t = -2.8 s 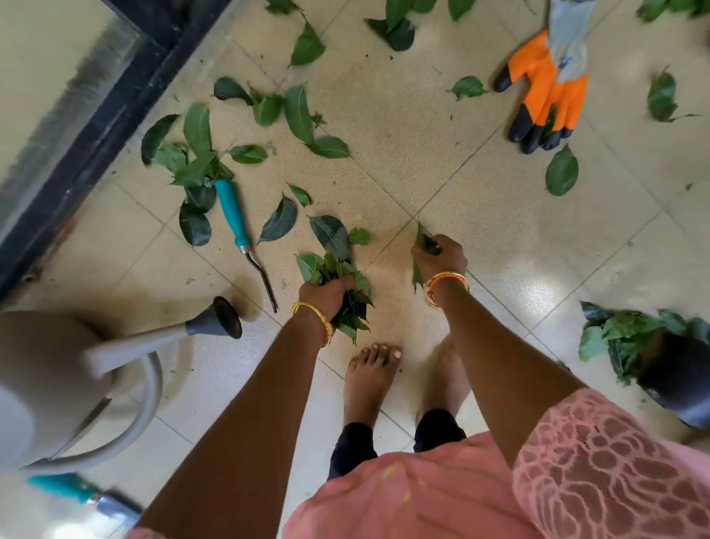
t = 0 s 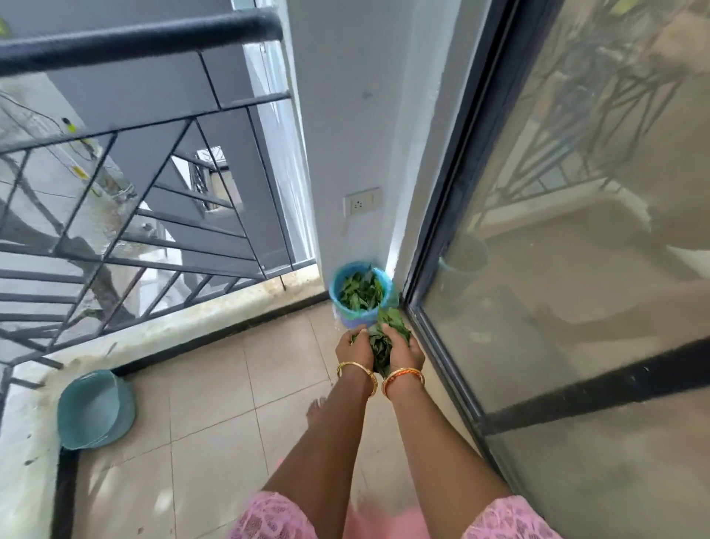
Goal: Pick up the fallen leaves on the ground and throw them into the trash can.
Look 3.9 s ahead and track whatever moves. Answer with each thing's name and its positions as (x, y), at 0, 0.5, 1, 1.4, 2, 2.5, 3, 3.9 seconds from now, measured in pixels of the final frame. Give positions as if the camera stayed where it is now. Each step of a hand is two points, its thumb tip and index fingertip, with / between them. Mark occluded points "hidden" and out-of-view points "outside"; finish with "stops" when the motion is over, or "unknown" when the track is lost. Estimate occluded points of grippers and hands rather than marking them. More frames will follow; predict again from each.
bunch of green leaves: (380, 340) (371, 263) (363, 287) (359, 286) (360, 293) (360, 293) (360, 293) hidden
right hand: (379, 325)/(385, 321) (370, 250)/(376, 252) (369, 277)/(370, 283) (360, 294)/(361, 282) (367, 292)/(368, 286) (382, 305)/(397, 301) (427, 437)/(451, 455) outside

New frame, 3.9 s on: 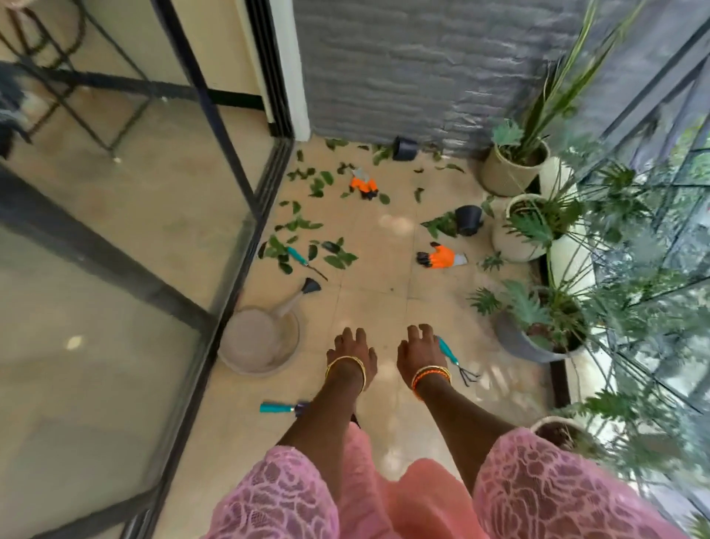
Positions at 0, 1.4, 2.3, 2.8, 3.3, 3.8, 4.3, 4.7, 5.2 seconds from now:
pale green oval leaf: hidden hidden hidden (323, 240) (323, 240) (323, 240) (329, 260) stops
left hand: (371, 348)/(358, 327) (318, 249)/(312, 253) (329, 243)/(331, 252) (315, 242)/(319, 248) (307, 256)/(306, 269) (319, 254)/(325, 260) unknown
right hand: (404, 343)/(410, 329) (350, 249)/(348, 241) (337, 254)/(332, 251) (333, 240)/(335, 239) (337, 247)/(335, 247) (324, 251)/(321, 244) (329, 266)/(335, 259) (331, 268)/(334, 261) (328, 257)/(326, 258)

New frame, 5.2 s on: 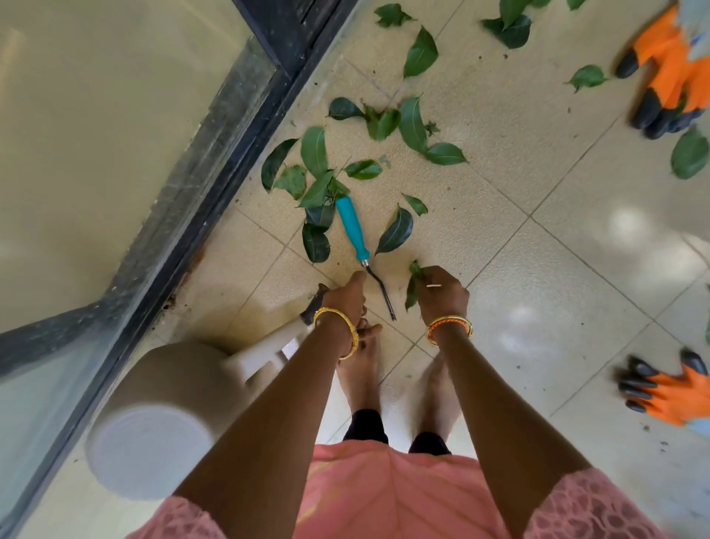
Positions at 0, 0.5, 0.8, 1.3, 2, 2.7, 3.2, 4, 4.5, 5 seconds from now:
handful of green leaves: hidden (381, 283) (363, 259) (346, 282) (347, 238) (309, 269) (317, 283) (291, 306) stops
small glossy green leaf: (363, 169) (363, 169) (363, 169) (363, 169) (363, 169) (354, 181) (346, 191) hidden hidden hidden
clump of dark and green leaves: (318, 212) (318, 212) (318, 212) (318, 212) (318, 212) (318, 212) (318, 212) (318, 212) (308, 211) (314, 233)
left hand: (366, 269)/(365, 299) (385, 247)/(387, 274) (367, 211)/(360, 249) (355, 242)/(346, 262) (334, 225)/(349, 233) (294, 244)/(306, 257) (301, 238)/(312, 263) (286, 291)/(296, 302) unknown
right hand: (423, 280)/(417, 275) (388, 275)/(376, 269) (406, 225)/(410, 213) (405, 241)/(402, 222) (344, 234)/(341, 214) (321, 196)/(331, 171) (332, 208)/(331, 195) (283, 289)/(286, 294) (316, 259)/(290, 225) (333, 259)/(320, 252)

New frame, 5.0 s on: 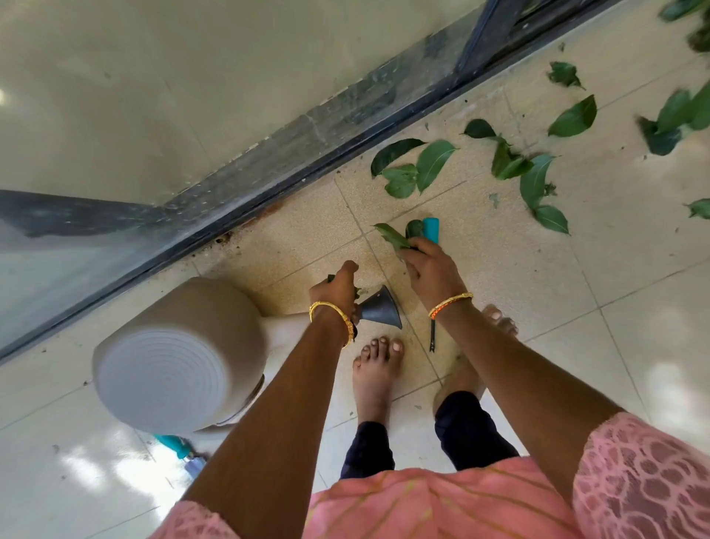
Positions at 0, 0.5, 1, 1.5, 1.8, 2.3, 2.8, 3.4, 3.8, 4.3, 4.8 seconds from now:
handful of green leaves: (353, 296) (397, 313) (382, 281) (366, 291) (354, 253) (346, 262) (365, 264) (384, 268) (361, 250) (369, 257) (459, 275)
clump of dark and green leaves: (399, 236) (405, 265) hidden hidden hidden hidden hidden hidden hidden hidden hidden
curved dark leaf and pale leaf: (397, 169) (397, 169) (397, 169) (397, 169) (397, 169) (381, 175) (376, 223) hidden hidden hidden hidden
long green leaf: (433, 162) (433, 162) (433, 162) (433, 162) (433, 162) (433, 162) (433, 162) (433, 162) (432, 158) (448, 186) hidden
left hand: (358, 264)/(350, 287) (393, 247)/(422, 285) (385, 262)/(389, 281) (367, 255)/(373, 274) (352, 225)/(347, 248) (362, 322)/(365, 317) (359, 322)/(354, 313) (360, 250)/(374, 273) (364, 323)/(364, 312) (366, 252)/(380, 260) (469, 243)/(461, 265)
right hand: (410, 268)/(401, 256) (400, 294)/(415, 271) (393, 285)/(384, 283) (381, 256)/(382, 249) (405, 206)/(391, 169) (400, 163)/(388, 152) (377, 228)/(390, 212) (398, 255)/(390, 243) (419, 192)/(419, 152) (454, 202)/(448, 197) (472, 259)/(495, 250)

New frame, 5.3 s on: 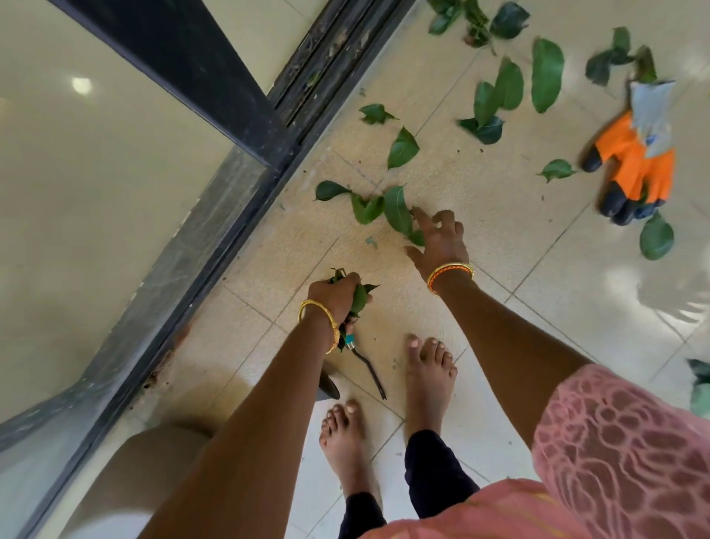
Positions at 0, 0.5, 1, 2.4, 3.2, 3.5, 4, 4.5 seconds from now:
handful of green leaves: (358, 298) (363, 307) (411, 335) (337, 282) (324, 265) (336, 258) (396, 228) (376, 198)
pair of green leaves: (403, 217) (394, 218) (477, 317) hidden hidden hidden hidden hidden
dark leaf and folded green leaf: (352, 201) (352, 201) (352, 201) (352, 201) (335, 195) (375, 211) hidden hidden
left hand: (356, 281)/(364, 294) (361, 289)/(369, 302) (407, 314)/(421, 329) (339, 257)/(338, 281) (321, 240)/(324, 263) (352, 217)/(336, 252) (404, 190)/(421, 215) (383, 168)/(381, 188)
right hand: (410, 246)/(421, 209) (416, 230)/(410, 221) (483, 319)/(467, 309) unknown

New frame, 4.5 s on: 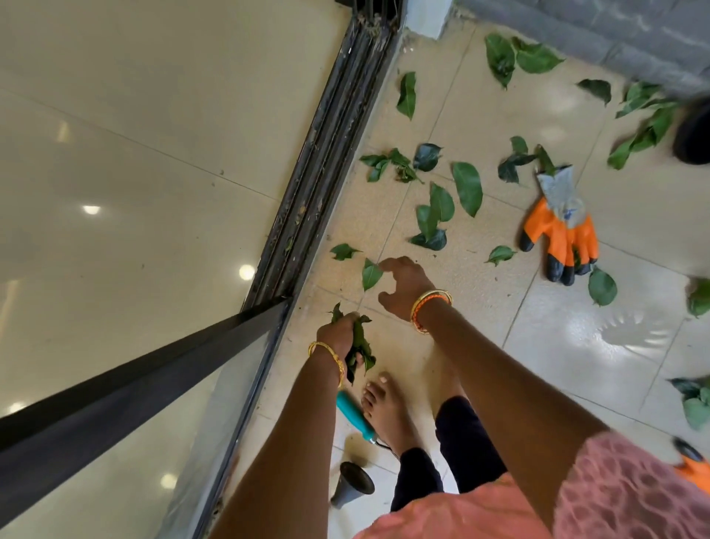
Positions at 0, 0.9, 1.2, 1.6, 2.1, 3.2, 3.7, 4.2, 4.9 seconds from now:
handful of green leaves: (357, 341) (357, 325) (360, 332) (409, 333) (424, 319) (405, 293) (465, 257) (425, 229) (412, 216)
pointed green leaf: (371, 273) (379, 291) (381, 290) hidden hidden hidden hidden hidden hidden
small crumpled leaf: (344, 251) (369, 259) (376, 264) (395, 283) hidden hidden hidden hidden hidden
cluster of three leaves: (432, 219) (432, 219) (432, 219) (432, 219) (432, 219) (438, 231) (471, 232) hidden hidden
large oblong green leaf: (467, 187) (467, 187) (467, 187) (467, 187) (467, 187) (467, 187) (467, 187) (467, 187) (452, 183)
left hand: (357, 315)/(359, 332) (356, 301)/(355, 313) (359, 305)/(358, 321) (412, 274)/(414, 315) (416, 289)/(419, 297) (405, 266)/(405, 275) (471, 200)/(469, 224) (422, 198)/(426, 217) (427, 183)/(415, 210)
right hand: (383, 292)/(380, 265) (381, 272)/(374, 266) (392, 273)/(385, 272) (416, 295)/(405, 289) (441, 294)/(432, 294) (445, 234)/(439, 230) (469, 237)/(462, 214) (455, 188)/(463, 183) (465, 188)/(457, 185)

